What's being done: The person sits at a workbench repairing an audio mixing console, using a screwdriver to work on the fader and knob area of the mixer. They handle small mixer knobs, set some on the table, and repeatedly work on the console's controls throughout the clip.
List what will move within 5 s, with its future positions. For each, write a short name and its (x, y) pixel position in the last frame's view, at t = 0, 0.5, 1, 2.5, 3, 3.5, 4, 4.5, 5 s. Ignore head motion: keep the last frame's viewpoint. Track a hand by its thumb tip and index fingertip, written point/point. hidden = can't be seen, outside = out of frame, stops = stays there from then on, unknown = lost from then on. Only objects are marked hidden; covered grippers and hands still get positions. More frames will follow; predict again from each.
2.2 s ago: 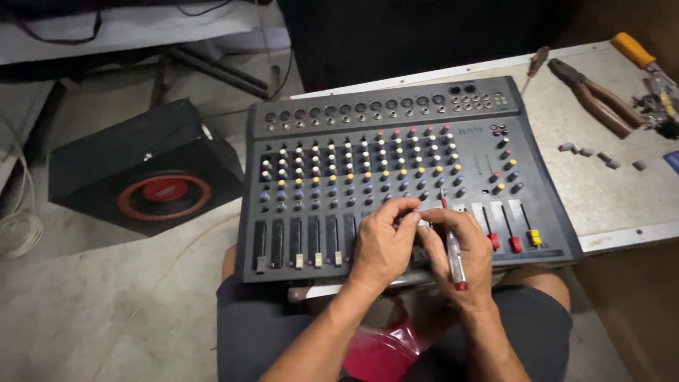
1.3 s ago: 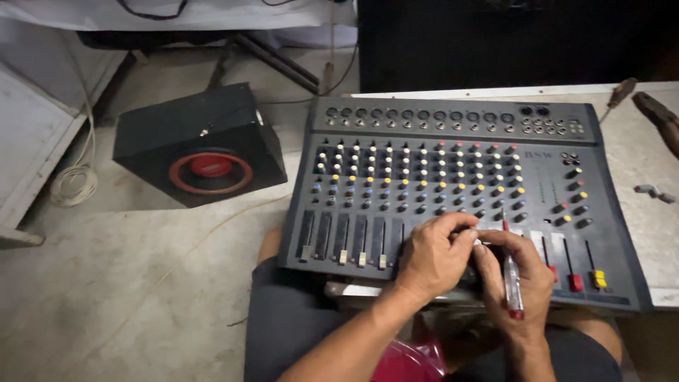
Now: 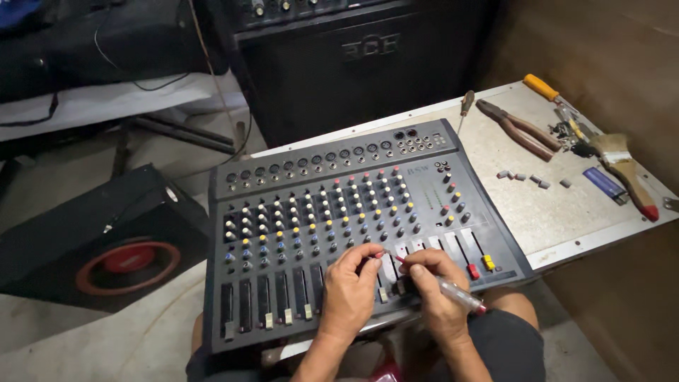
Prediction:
right hand: (416, 268)/(410, 263) (403, 273)/(411, 267) (404, 270)/(411, 268) (397, 274)/(405, 271) (406, 270)/(407, 264) (394, 272)/(399, 266) stops

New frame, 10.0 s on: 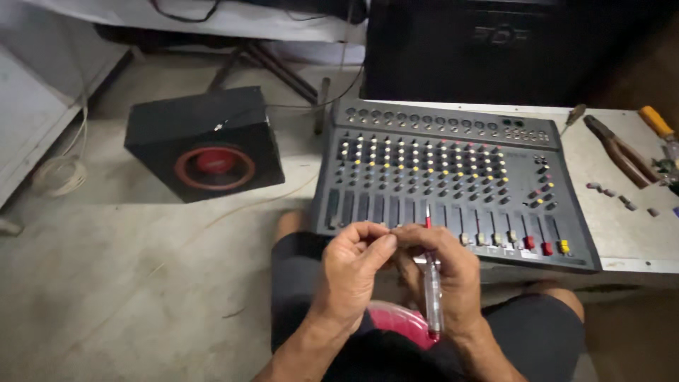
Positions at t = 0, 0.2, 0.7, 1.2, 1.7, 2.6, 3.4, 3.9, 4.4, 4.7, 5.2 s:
clear-handled tester screwdriver with red cap: (432, 284) (432, 290) (435, 297) (443, 296) (440, 297) (467, 296) (472, 285) (487, 264) stops
small gray mixer knob with red top: (394, 232) (392, 235) (396, 241) (399, 242) (398, 243) (405, 246) (404, 247) (422, 231) stops
left hand: (390, 239)/(388, 234) (387, 242)/(385, 237) (391, 245)/(390, 239) (392, 244)/(407, 251) (393, 246)/(407, 253) (392, 254)/(407, 256) (387, 247)/(395, 257) (340, 216)/(356, 262) (334, 215)/(352, 263) (335, 217)/(354, 264) (406, 271)/(384, 250)
right hand: (396, 252)/(404, 236) (392, 253)/(399, 239) (394, 260)/(406, 244) (404, 262)/(410, 243) (404, 264)/(408, 246) (415, 268)/(423, 252) (415, 257)/(427, 243) (433, 240)/(446, 225) (429, 238)/(440, 225) stops

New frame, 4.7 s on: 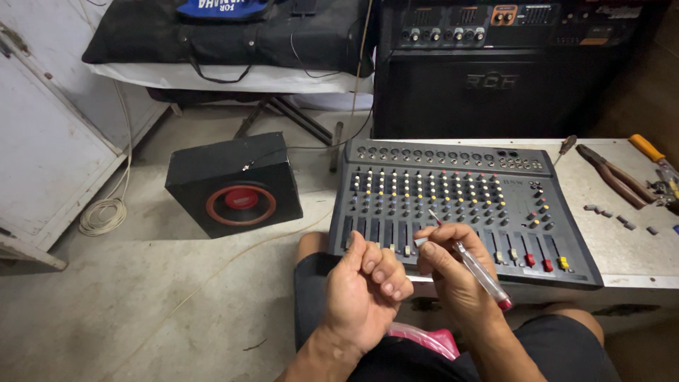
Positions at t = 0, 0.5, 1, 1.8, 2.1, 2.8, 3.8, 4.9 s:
clear-handled tester screwdriver with red cap: (475, 268) (475, 270) (472, 271) (472, 280) (458, 310) (461, 311) (453, 323) (475, 301)
small gray mixer knob with red top: (420, 242) (420, 243) (418, 244) (414, 251) (401, 266) (397, 271) (393, 281) (406, 271)
left hand: (350, 231)/(366, 268) (409, 271)/(390, 255) (401, 272)/(393, 251) (388, 283)/(389, 240) (386, 278)/(379, 231) (389, 276)/(385, 227) (385, 283)/(390, 235) (383, 277)/(383, 234)
right hand: (428, 249)/(437, 235) (429, 249)/(438, 237) (427, 248)/(437, 237) (423, 257)/(434, 246) (404, 282)/(421, 265) (403, 287)/(420, 269) (404, 292)/(417, 280) (413, 278)/(430, 267)

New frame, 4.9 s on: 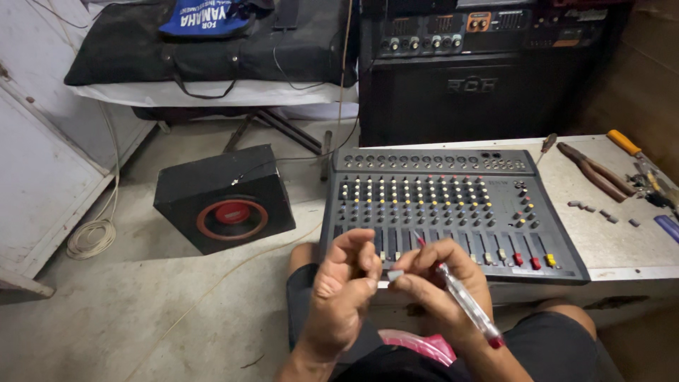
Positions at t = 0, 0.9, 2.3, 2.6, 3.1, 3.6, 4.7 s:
clear-handled tester screwdriver with red cap: (465, 300) (453, 299) (447, 262) (457, 269) (453, 295) (451, 297) (483, 255)
small gray mixer knob with red top: (395, 275) (398, 264) (398, 256) (397, 256) (390, 259) (390, 258) (432, 240)
left hand: (371, 282)/(369, 239) (381, 260)/(397, 262) (399, 268)/(397, 251) (397, 266)/(392, 251) (379, 264)/(386, 254) (381, 261)/(386, 249) (429, 240)/(427, 234)
right hand: (402, 281)/(419, 269) (406, 276)/(419, 259) (411, 257)/(411, 250) (411, 257)/(417, 249) (404, 267)/(416, 256) (401, 270)/(414, 258) (440, 238)/(446, 234)

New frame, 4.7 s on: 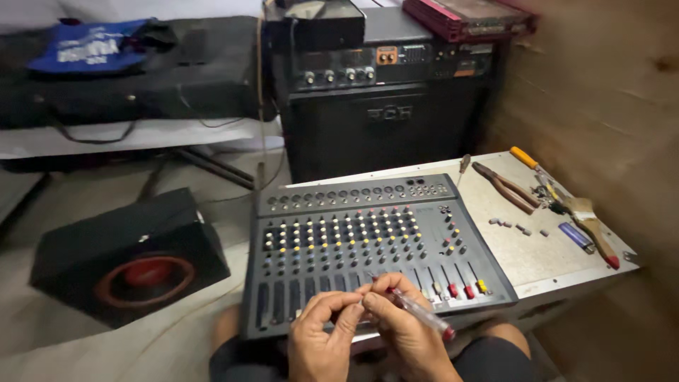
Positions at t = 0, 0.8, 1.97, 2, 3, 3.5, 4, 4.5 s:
clear-handled tester screwdriver with red cap: (418, 310) (369, 220) (426, 201) (440, 206) (494, 231) (498, 233) (488, 251) (378, 295)
small gray mixer knob with red top: (363, 301) (353, 211) (345, 213) stops
small gray mixer knob: (501, 223) (501, 223) (501, 223) (501, 223) (498, 225) (497, 226) (441, 248) (368, 277)
left hand: (359, 303)/(357, 296) (354, 235)/(332, 215) (350, 235)/(331, 218) (350, 235)/(330, 218) (464, 279)/(458, 257) (466, 273)/(458, 258) (438, 260)/(436, 252) (361, 276)/(359, 269)
right hand: (372, 297)/(378, 290) (361, 211)/(357, 208) (410, 190)/(410, 196) (423, 188)/(422, 196) (503, 227)/(504, 219) (505, 230)/(502, 223) (478, 241)/(487, 241) (372, 285)/(378, 282)

